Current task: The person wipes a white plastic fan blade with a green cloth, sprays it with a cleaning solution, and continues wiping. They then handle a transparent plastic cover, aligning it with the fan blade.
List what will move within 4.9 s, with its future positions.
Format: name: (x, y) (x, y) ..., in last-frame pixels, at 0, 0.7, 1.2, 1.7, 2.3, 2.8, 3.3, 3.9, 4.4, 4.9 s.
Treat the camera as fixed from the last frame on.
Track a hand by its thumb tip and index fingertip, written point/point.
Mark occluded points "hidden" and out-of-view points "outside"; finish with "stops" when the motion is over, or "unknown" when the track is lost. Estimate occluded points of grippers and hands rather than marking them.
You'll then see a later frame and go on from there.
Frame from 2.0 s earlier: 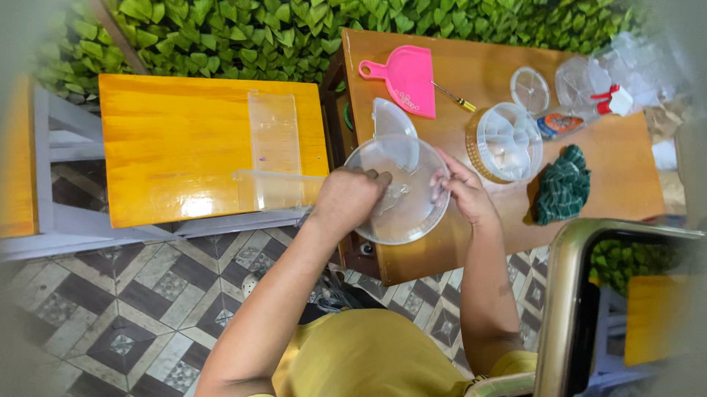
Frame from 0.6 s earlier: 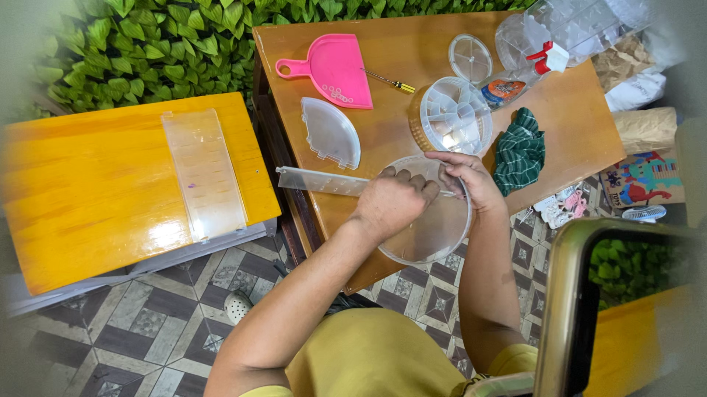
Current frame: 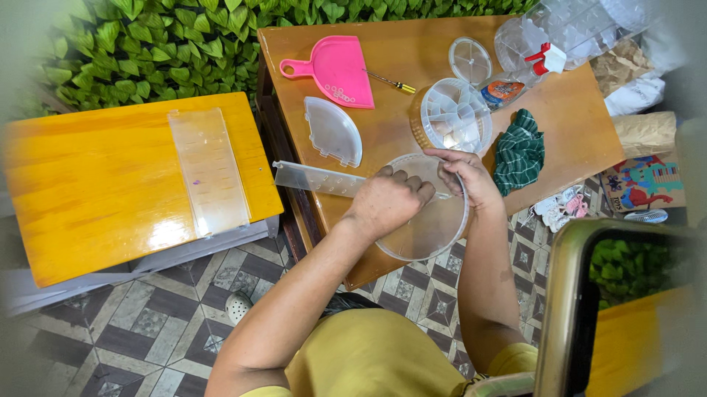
round clear plastic tray: (420, 207) (413, 193) (399, 197) (393, 206) (378, 220) (372, 216) (385, 216) (379, 226) stops
clear slotted divider panel: (324, 181) (313, 194) (299, 201) (294, 231) (284, 254) (289, 253) (300, 253) (294, 240) (286, 238) (290, 243)
small pink dustpan: (337, 72) (337, 72) (337, 72) (337, 72) (337, 72) (350, 88) (348, 82) stops
left hand: (414, 199)/(413, 196) (402, 186)/(404, 179) (374, 190)/(369, 186) (366, 208)/(395, 183) (349, 198)/(356, 179) (336, 194)/(341, 172) (348, 191)/(351, 169) stops
right hand: (448, 166)/(428, 152) (446, 163)/(432, 157) (402, 191)/(402, 172) (395, 191)/(389, 174) (377, 139)/(369, 106) (369, 116)/(371, 107) (367, 117)/(369, 113) (365, 172)/(369, 167) (360, 176)/(363, 172) (362, 187)/(365, 179)

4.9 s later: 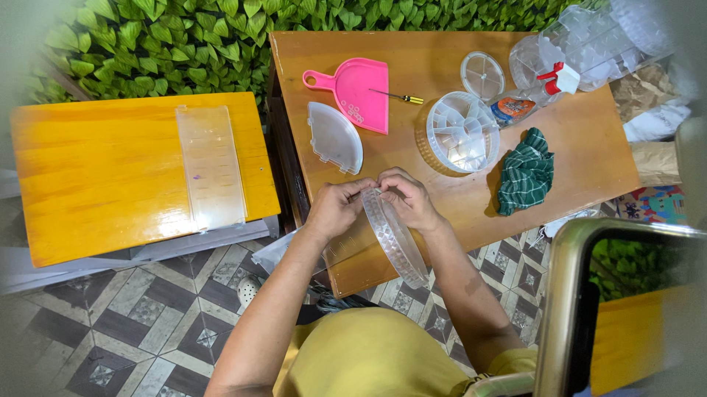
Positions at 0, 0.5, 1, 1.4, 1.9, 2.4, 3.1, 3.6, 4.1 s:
round clear plastic tray: (394, 238) (403, 238) (399, 220) (415, 226) (460, 215) (446, 205) (430, 203) (418, 194) (418, 194)
clear slotted divider panel: (312, 245) (319, 247) (322, 249) (327, 219) (372, 211) (373, 160) (432, 208) (442, 185) (442, 185)
left hand: (366, 199)/(372, 183) (373, 198)/(381, 183) (364, 188)/(370, 172) (393, 221)/(410, 188) (439, 262)/(472, 252) (408, 234)/(372, 202) (419, 222)/(421, 209) (344, 225)/(336, 209) (272, 236)/(258, 223)
right hand: (381, 196)/(385, 189) (390, 200)/(390, 198) (426, 211)/(402, 194) (436, 208)/(437, 177) (501, 186)/(478, 176) (506, 202)/(495, 188) (460, 221)/(470, 198) (376, 258)/(369, 259) (301, 228)/(300, 212)

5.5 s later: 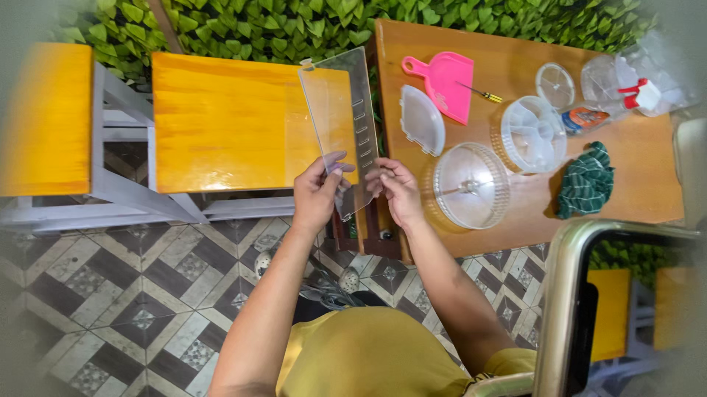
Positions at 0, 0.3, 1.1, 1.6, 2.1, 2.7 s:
clear slotted divider panel: (342, 132) (406, 170) (609, 241) (598, 210) (564, 203) (558, 203)
left hand: (340, 170)/(342, 153) (377, 222)/(384, 198) (476, 267)/(483, 251) (478, 249)/(481, 240) (474, 252)/(482, 246) (481, 249)/(486, 243)
right hand: (382, 172)/(375, 157) (379, 246)/(386, 195) (574, 240)/(579, 228) (557, 218)/(556, 202) (541, 212)/(539, 195) (527, 219)/(532, 201)

